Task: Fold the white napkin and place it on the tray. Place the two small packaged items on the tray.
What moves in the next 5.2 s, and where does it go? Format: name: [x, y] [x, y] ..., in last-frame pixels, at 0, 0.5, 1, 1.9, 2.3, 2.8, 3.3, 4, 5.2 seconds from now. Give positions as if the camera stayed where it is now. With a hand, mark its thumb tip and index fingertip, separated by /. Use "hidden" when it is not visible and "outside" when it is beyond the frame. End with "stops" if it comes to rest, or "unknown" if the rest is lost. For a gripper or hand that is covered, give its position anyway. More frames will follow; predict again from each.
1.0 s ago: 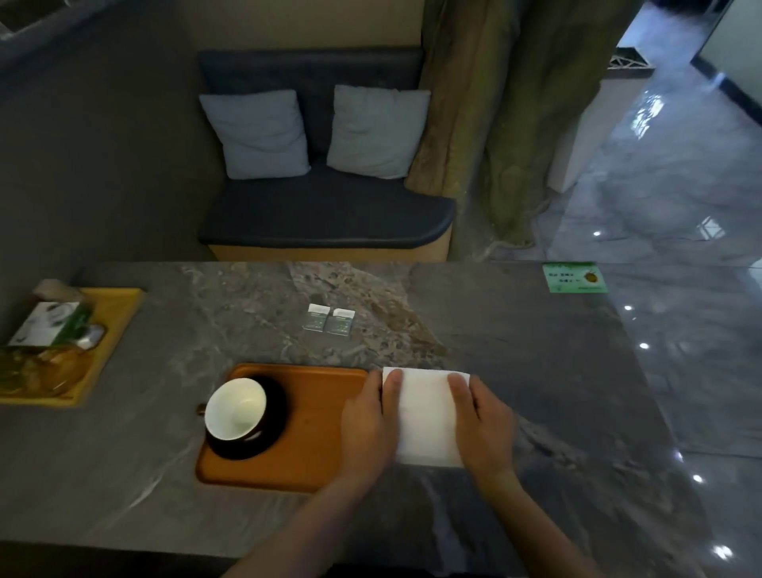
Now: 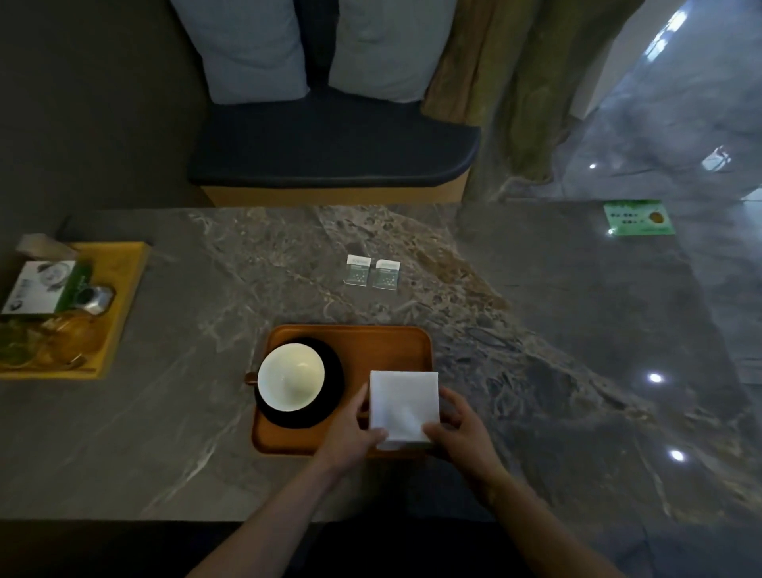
left hand: [391, 433]/[370, 382] [386, 437]/[363, 382] [378, 445]/[379, 401] [374, 465]/[376, 410] [377, 442]/[382, 417] [379, 436]/[389, 393] [380, 434]/[390, 395] [343, 298]/[342, 285] [357, 284]/[351, 262]
right hand: [426, 429]/[432, 389] [422, 430]/[433, 388] [410, 442]/[411, 402] [407, 472]/[410, 417] [419, 454]/[412, 418] [416, 442]/[414, 404] [414, 439]/[411, 401] [408, 302]/[412, 296] [395, 283]/[397, 266]

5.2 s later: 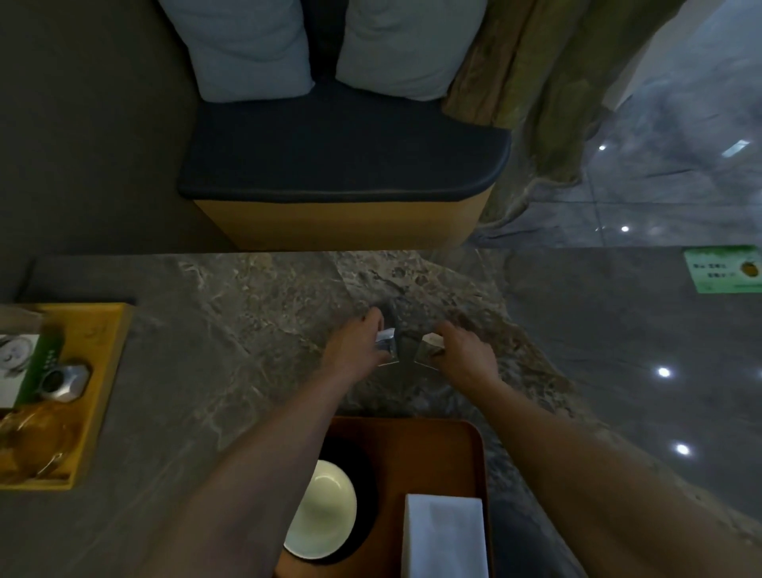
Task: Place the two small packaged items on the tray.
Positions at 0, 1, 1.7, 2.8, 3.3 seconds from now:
small green and white packet: [386, 347] [409, 458] [422, 457] [427, 453] [429, 453]
small green and white packet: [430, 350] [465, 463] [452, 457] [449, 453] [450, 451]
left hand: [387, 355]/[381, 332] [408, 448]/[410, 443] [419, 442]/[421, 427] [420, 459]/[426, 425] [420, 455]/[429, 422]
right hand: [434, 356]/[435, 332] [466, 459]/[463, 458] [458, 455]/[461, 429] [454, 478]/[453, 433] [453, 476]/[453, 431]

